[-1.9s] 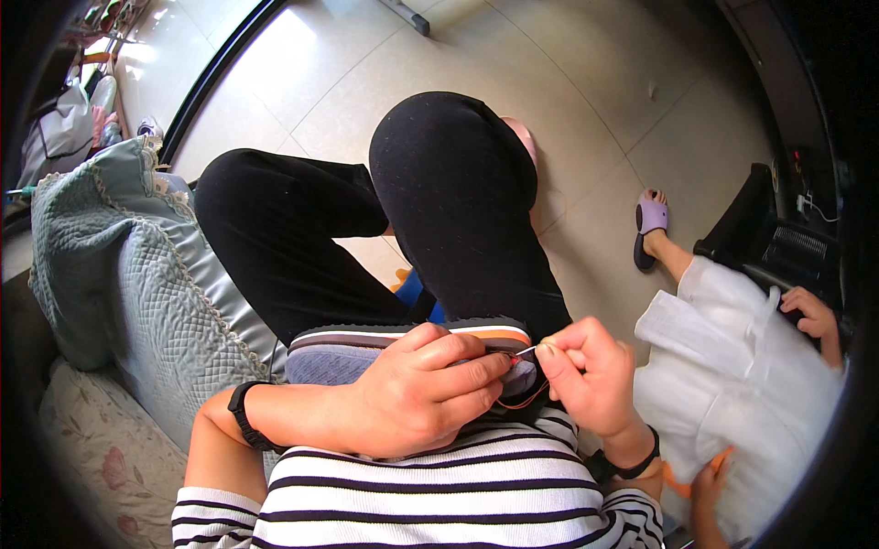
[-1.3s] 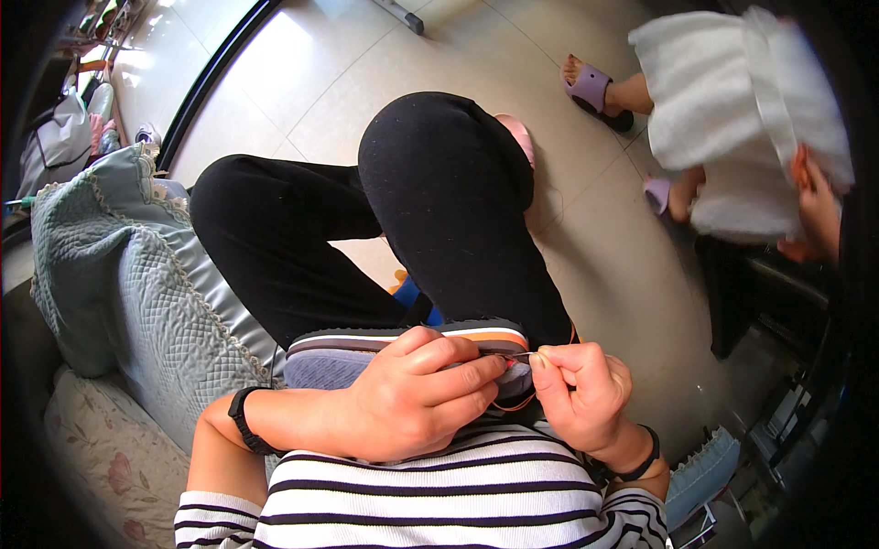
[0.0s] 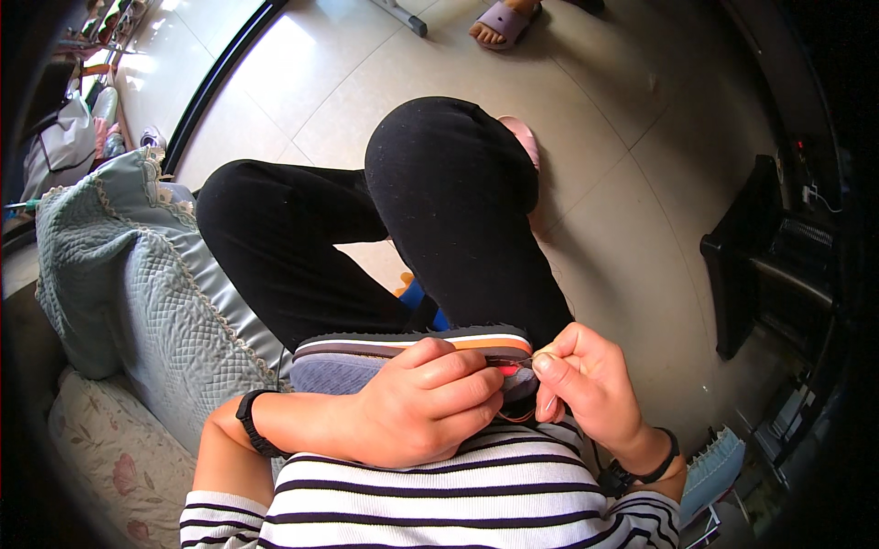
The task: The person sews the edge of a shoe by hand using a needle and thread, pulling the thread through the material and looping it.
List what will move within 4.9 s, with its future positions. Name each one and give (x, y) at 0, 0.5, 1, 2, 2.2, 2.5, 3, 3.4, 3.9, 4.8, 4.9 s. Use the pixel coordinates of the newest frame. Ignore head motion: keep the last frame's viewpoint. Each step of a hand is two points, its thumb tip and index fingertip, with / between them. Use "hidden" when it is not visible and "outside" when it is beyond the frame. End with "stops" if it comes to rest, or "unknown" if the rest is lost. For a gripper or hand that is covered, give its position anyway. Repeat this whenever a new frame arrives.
gray-blue slipper with striped sole: (409, 365) (401, 368) (409, 365) (393, 369) (395, 366) (398, 366) (418, 373) (484, 399) (471, 419) (448, 379) (444, 380)
sewing needle: (521, 360) (506, 361) (539, 351) (529, 350) (516, 350) (526, 354) hidden hidden hidden (538, 369) (542, 365)
orange thread: (519, 417) (530, 399) (541, 379) (512, 355) (507, 353) (510, 355) (524, 355) (480, 330) (614, 305) (532, 393) (530, 379)
left hand: (476, 410)/(499, 398) (479, 423)/(493, 399) (479, 417)/(497, 387) (475, 421)/(492, 390) (478, 423)/(494, 393) (475, 425)/(493, 395) (456, 352)/(460, 316) (421, 346)/(414, 361) (604, 346)/(601, 340) (483, 382)/(494, 368) (482, 382)/(492, 373)
right hand: (539, 359)/(544, 366) (526, 363)/(505, 338) (558, 371)/(557, 353) (551, 352)/(558, 347) (536, 350)/(544, 346) (535, 360)/(545, 356) (535, 366)/(540, 316) (514, 369)/(526, 330) (638, 265)/(625, 288) (554, 370)/(536, 350) (555, 365)/(548, 357)

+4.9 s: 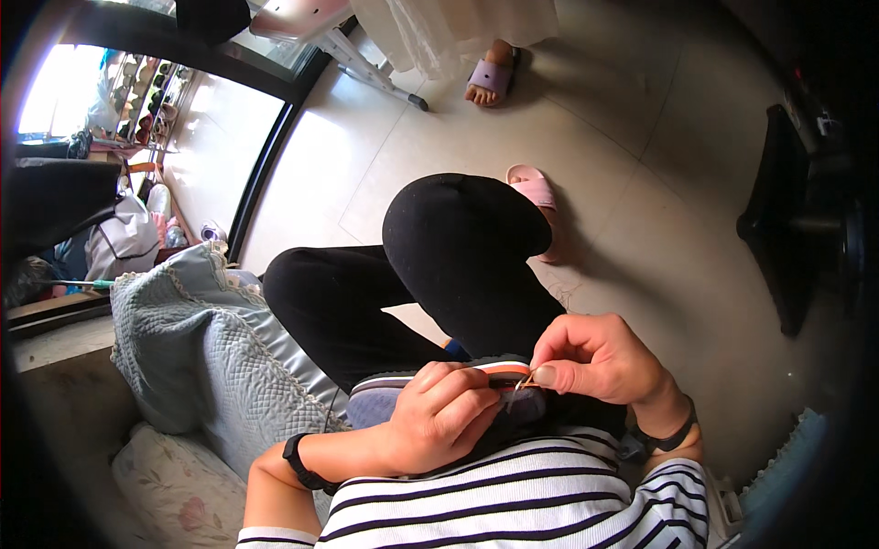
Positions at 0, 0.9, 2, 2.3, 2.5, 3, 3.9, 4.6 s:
orange thread: (516, 393) (537, 387) (559, 306) (560, 310) (533, 386) (546, 386) stops
left hand: (494, 403)/(493, 392) (499, 418)/(514, 407) (496, 424)/(513, 411) (501, 418)/(511, 396) (501, 399)/(508, 361) (505, 390)/(505, 362) (513, 401)/(518, 355) (513, 395)/(522, 357)

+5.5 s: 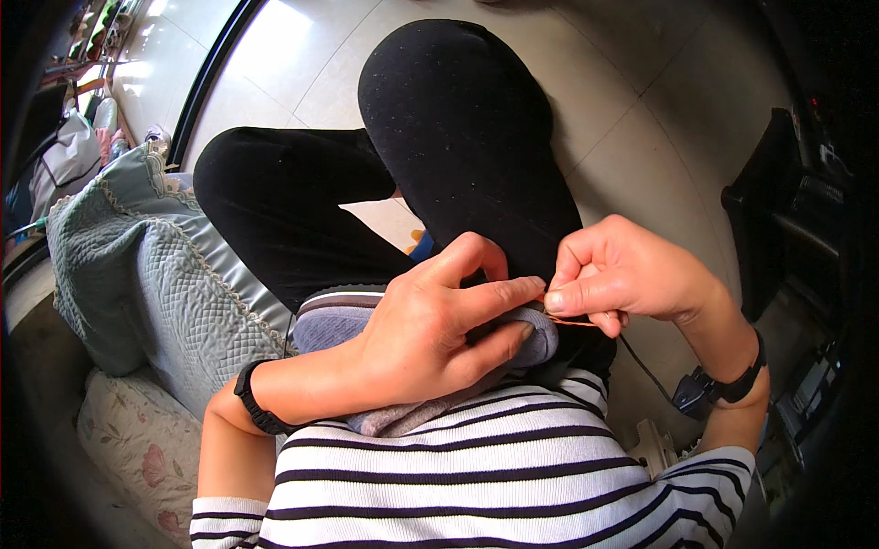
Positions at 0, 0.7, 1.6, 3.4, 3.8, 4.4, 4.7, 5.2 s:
gray-blue slipper with striped sole: (422, 340) (423, 340) (429, 347) (448, 165) (439, 218) (452, 216) (453, 227) (418, 218)
sewing needle: (547, 310) hidden hidden hidden hidden hidden (699, 194) hidden
orange thread: (573, 323) (570, 329) (548, 307) (542, 285) (500, 175) (480, 199) (493, 223) outside
left hand: (510, 330)/(532, 284) (517, 326)/(533, 281) (506, 321)/(519, 274) (383, 93)/(375, 52) (401, 164)/(368, 85) (315, 137)/(362, 121) (338, 81)/(438, 86) (292, 14)/(318, 55)
right hand: (549, 304)/(565, 303) (551, 303)/(560, 314) (554, 287)/(547, 275) (662, 428)/(651, 415) (760, 400)/(759, 400) (691, 241)/(682, 243) (721, 188)/(706, 179) (345, 129)/(375, 44)

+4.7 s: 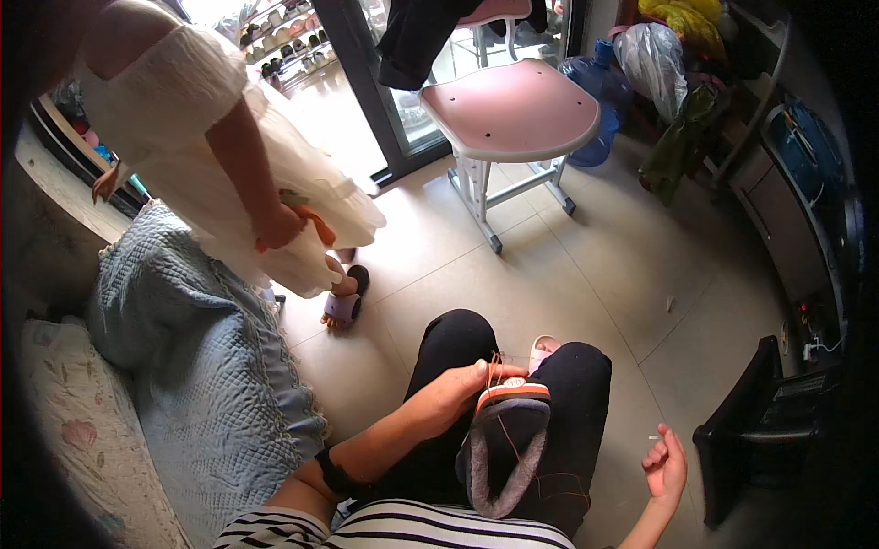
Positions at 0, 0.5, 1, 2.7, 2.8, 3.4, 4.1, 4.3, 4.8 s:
gray-blue slipper with striped sole: (505, 443) (509, 437) (499, 438) (524, 429) stops
sewing needle: (654, 438) hidden hidden (586, 369) (584, 371) (546, 397) (556, 392) stops
orange thread: (514, 446) (495, 320) (504, 292) (531, 411) (531, 412) (543, 382) (546, 377) stops
left hand: (483, 359)/(519, 371) (486, 324)/(494, 358) (519, 324)/(532, 349) (514, 425)/(526, 407) (513, 425)/(525, 406) (516, 428)/(532, 407) (519, 425)/(531, 400) unknown
right hand: (670, 432)/(661, 428) (491, 394)/(514, 359) (509, 376)/(515, 371) (584, 379)/(586, 381) (586, 387)/(586, 386) (549, 406)/(557, 402) (558, 403)/(567, 396) stops

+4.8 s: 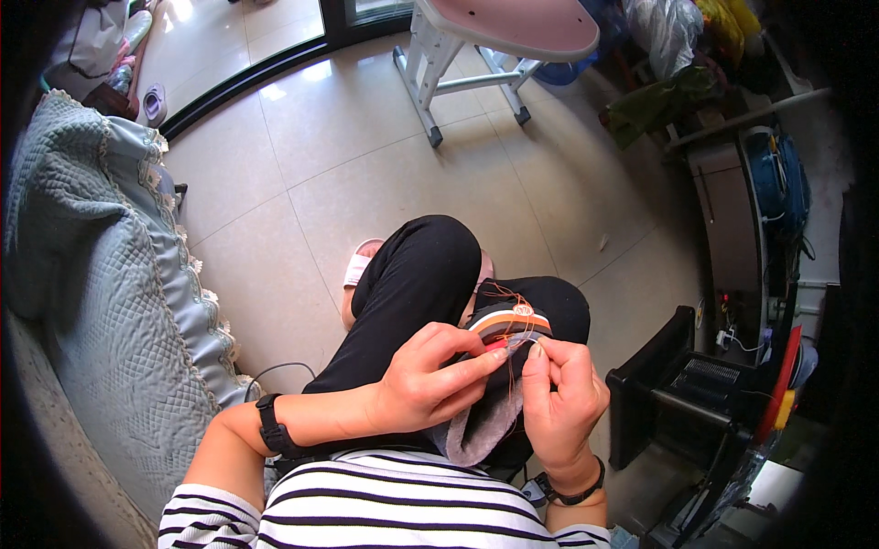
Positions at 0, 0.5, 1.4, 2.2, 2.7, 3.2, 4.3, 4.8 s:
gray-blue slipper with striped sole: (493, 380) (489, 380) (466, 373) (483, 377) (472, 378) (482, 381) (467, 372) (469, 377)
sewing needle: (527, 342) (515, 345) hidden hidden hidden hidden (524, 271) (546, 323)
orange thread: (519, 318) (514, 314) (478, 350) (556, 392) (495, 369) (466, 293) (286, 268) (338, 93)
left hand: (479, 375)/(504, 353) (476, 373)/(503, 354) (478, 331)/(474, 300) (466, 347)/(482, 342) (442, 338)/(451, 317) (375, 226)/(406, 251) unknown
right hand: (533, 352)/(543, 346) (524, 349)/(524, 351) (469, 380)/(494, 391) (687, 443)/(673, 456) (632, 374)/(618, 381) (521, 306)/(532, 295) (493, 290)/(500, 304) (480, 363)/(510, 356)

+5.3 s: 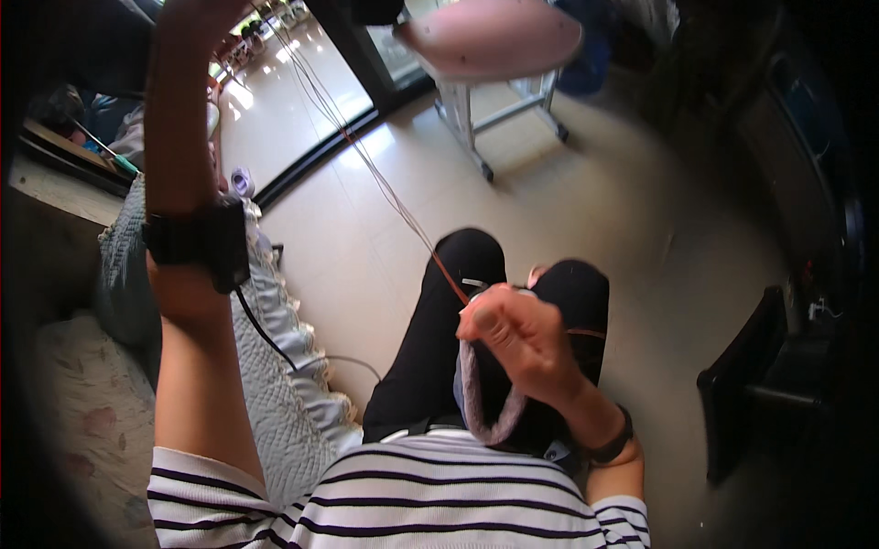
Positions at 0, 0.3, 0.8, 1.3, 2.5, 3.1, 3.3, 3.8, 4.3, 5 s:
gray-blue slipper with striped sole: (492, 373) (510, 358) (510, 358) (488, 364) (503, 332) (507, 328) (521, 308) (521, 308) (504, 330) (463, 319)
sewing needle: (474, 283) (497, 291) (532, 302) (562, 312) (548, 297) (539, 310) (541, 310) (545, 311) (549, 312) (533, 301)
orange thread: (391, 199) (554, 369) (492, 298) (519, 175) (521, 241) (495, 196) (550, 333) (566, 394) (508, 332) (492, 305)
left hand: outside (359, 90)/(401, 84) (419, 166)/(457, 204) (519, 214)/(517, 186) (460, 214)/(467, 126) (518, 184)/(532, 119) (521, 244)/(542, 196) (500, 332)/(521, 282) (460, 315)/(462, 280) (492, 335)/(490, 320)
right hand: (487, 324)/(484, 335) (753, 449)/(742, 469) (683, 402)/(673, 417) (509, 347)/(531, 338) (553, 315)/(536, 343) (540, 335)/(533, 358) (639, 358)/(633, 381) (660, 368)/(655, 376) (513, 343)/(529, 348) (523, 337)/(512, 347)

